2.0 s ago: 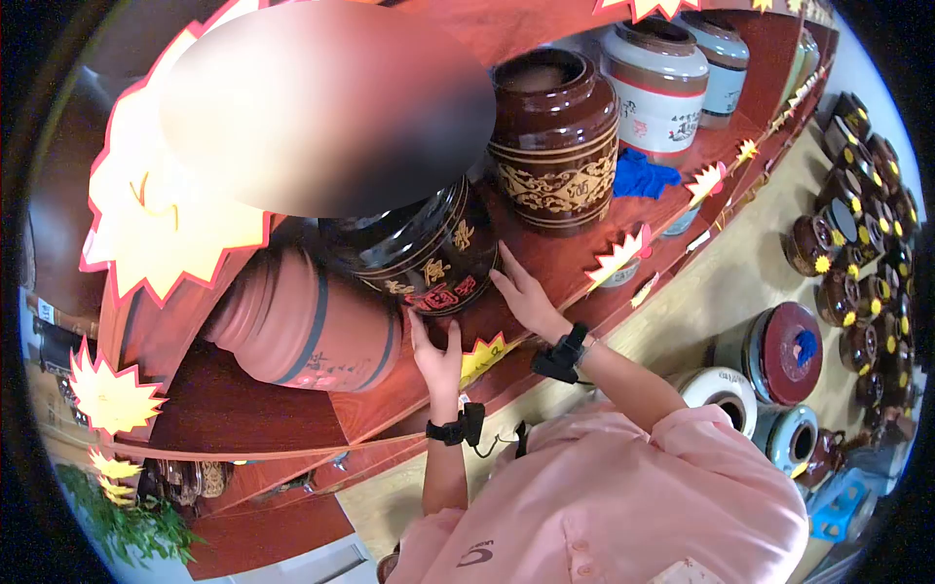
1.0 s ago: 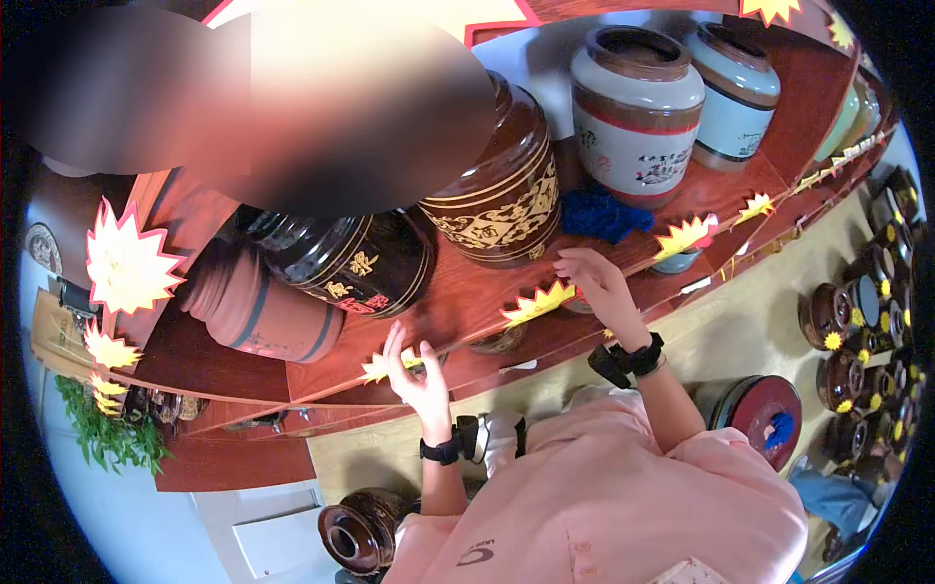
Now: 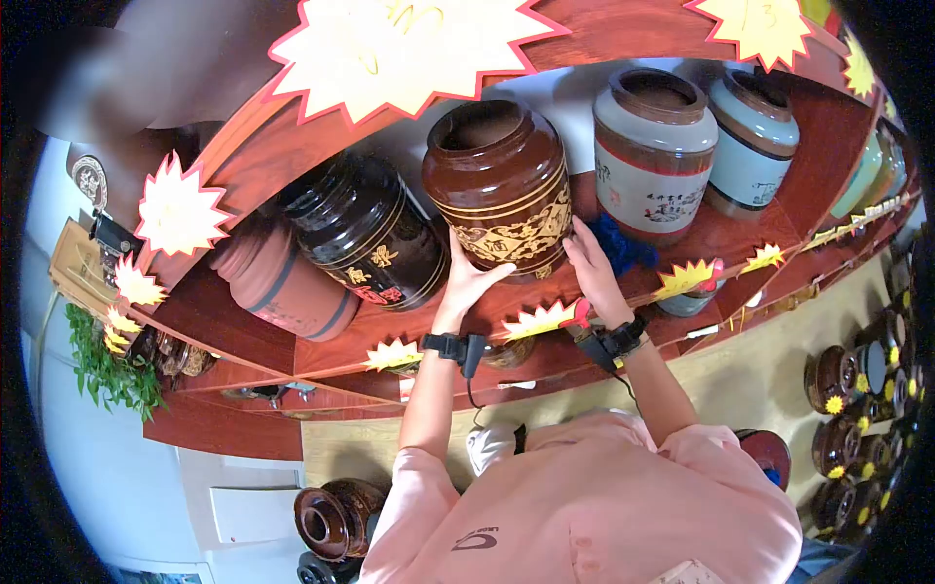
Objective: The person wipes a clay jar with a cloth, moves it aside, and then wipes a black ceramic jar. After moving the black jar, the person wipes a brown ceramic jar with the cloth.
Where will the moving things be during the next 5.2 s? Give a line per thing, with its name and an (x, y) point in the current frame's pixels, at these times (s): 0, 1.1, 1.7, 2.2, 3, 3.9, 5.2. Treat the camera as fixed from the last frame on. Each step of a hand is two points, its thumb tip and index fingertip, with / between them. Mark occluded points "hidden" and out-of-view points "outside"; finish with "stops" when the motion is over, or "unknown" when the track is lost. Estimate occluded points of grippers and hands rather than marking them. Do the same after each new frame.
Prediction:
brown ceramic jar with gold pattern: (498, 190) (500, 193) (500, 195) (502, 202) (491, 210) stops
blue cloth: (621, 245) (621, 245) (621, 245) (621, 245) (608, 245) (581, 143) (411, 191)
left hand: (513, 266)/(462, 214) (514, 265)/(467, 222) (522, 270)/(468, 231) (517, 285)/(461, 243) (514, 295)/(461, 254) stops
right hand: (564, 241)/(572, 216) (567, 240)/(574, 218) (569, 241)/(577, 221) (577, 263)/(582, 231) (585, 259)/(583, 230) (565, 155)/(554, 108) (427, 195)/(385, 183)

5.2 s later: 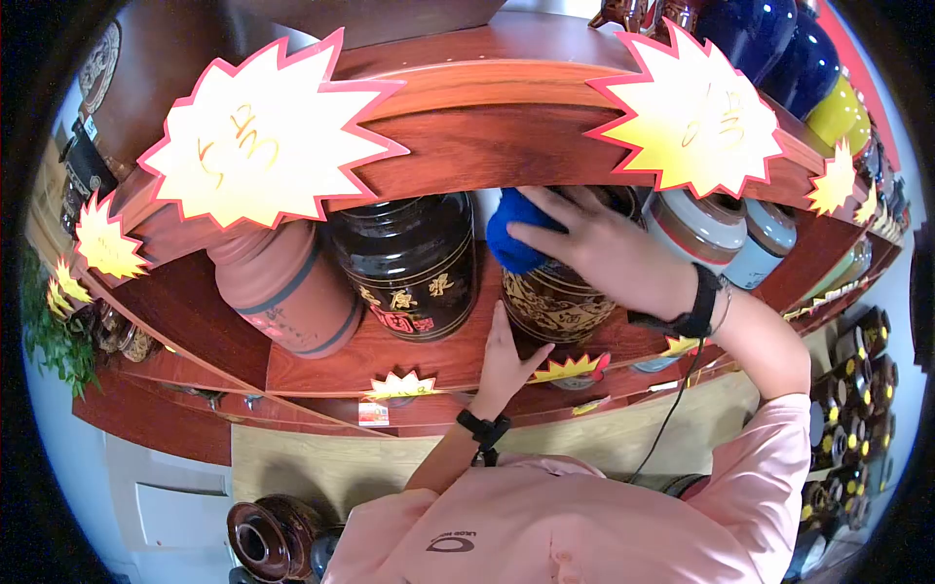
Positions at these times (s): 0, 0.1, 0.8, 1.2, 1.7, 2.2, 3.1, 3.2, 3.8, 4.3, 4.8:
blue cloth: (522, 229) (517, 206) (585, 204) (616, 204) (632, 222) (716, 251) (605, 255) (598, 270) (566, 330) (551, 353) (554, 354)
left hand: (551, 346)/(500, 300) (551, 347)/(499, 302) (550, 346)/(498, 302) (550, 346)/(498, 302) (545, 348)/(505, 300) (519, 276)/(517, 237) (566, 209)/(565, 212) stops
right hand: (565, 245)/(523, 217) (573, 219)/(532, 194) (603, 167)/(599, 135) (618, 191)/(626, 174) (638, 250)/(659, 255) (715, 263)/(715, 251) (574, 281)/(576, 253) (566, 297)/(565, 271) (534, 359)/(531, 339) (533, 382)/(531, 365) (547, 370)/(557, 355)

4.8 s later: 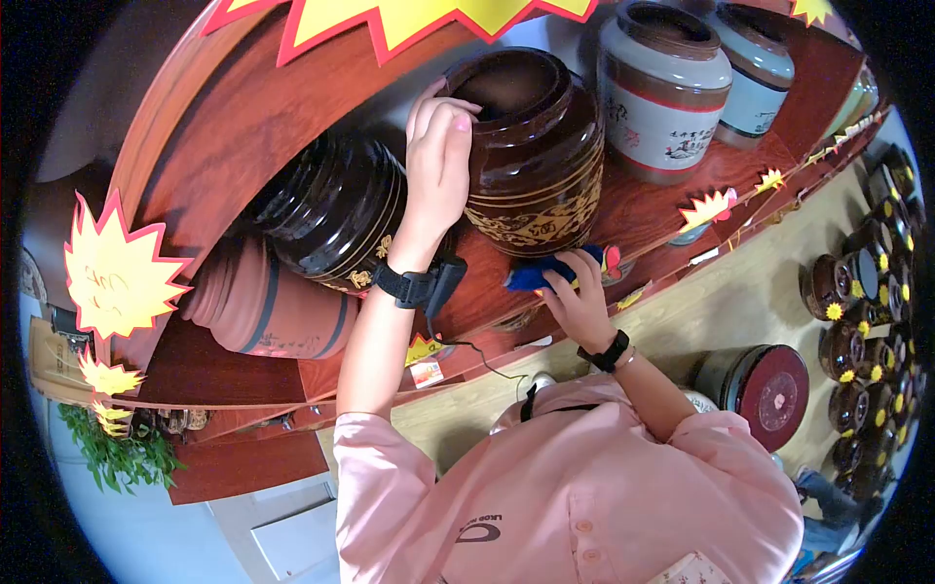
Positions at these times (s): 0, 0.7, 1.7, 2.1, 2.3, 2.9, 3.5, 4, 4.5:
brown ceramic jar with gold pattern: (529, 153) (529, 153) (536, 152) (554, 155) (551, 154) (505, 125) (533, 153) stops
blue cloth: (551, 269) (544, 118) (594, 218) (595, 215) (594, 216) (540, 154) (602, 196) (599, 161) (607, 167)
left hand: (464, 116)/(473, 120) (465, 118)/(471, 117) (462, 116)/(472, 118) (532, 132)/(510, 115) (535, 130)/(507, 126) (507, 144)/(477, 128) (499, 135)/(478, 126) stops
right hand: (548, 289)/(550, 271) (526, 128)/(523, 64) (570, 222)/(620, 172) (605, 202)/(617, 175) (603, 205)/(615, 179) (511, 190)/(515, 133) (614, 170)/(603, 148) (586, 160)/(611, 111) (607, 138)/(599, 121)

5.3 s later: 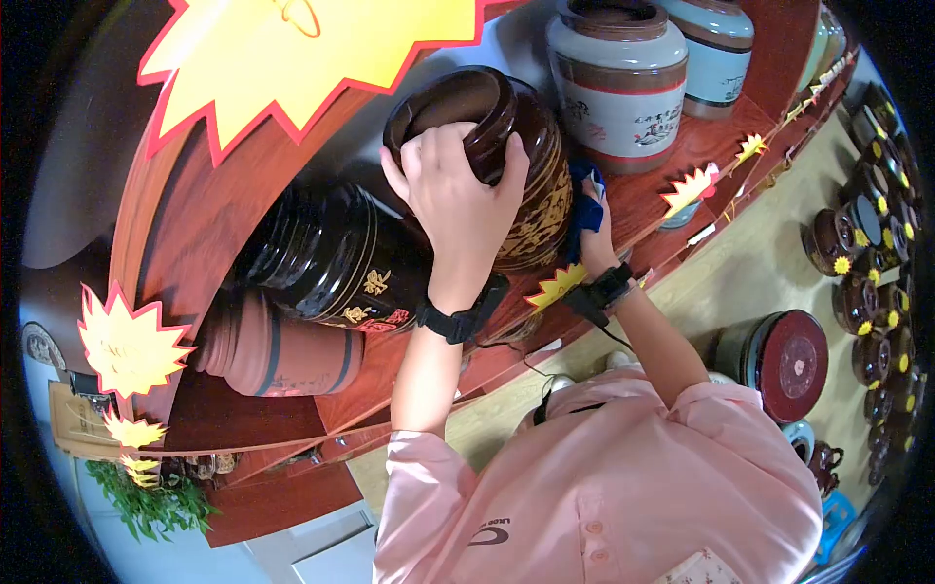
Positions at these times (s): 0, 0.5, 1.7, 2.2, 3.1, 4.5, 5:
brown ceramic jar with gold pattern: (511, 169) (519, 169) (484, 178) (488, 172) (490, 173) (521, 172) (489, 172)
blue cloth: (584, 207) (594, 206) (554, 181) (571, 172) (557, 145) (581, 203) (577, 208)
left hand: (513, 141)/(474, 129) (503, 141)/(475, 141) (461, 154)/(434, 171) (453, 158)/(438, 170) (447, 153)/(435, 169) (507, 145)/(473, 142) (439, 150)/(423, 161)
right hand: (589, 182)/(576, 168) (602, 183)/(586, 167) (526, 189)/(557, 130) (565, 148)/(561, 124) (549, 143)/(556, 105) (579, 190)/(573, 170) (580, 187)/(573, 175)

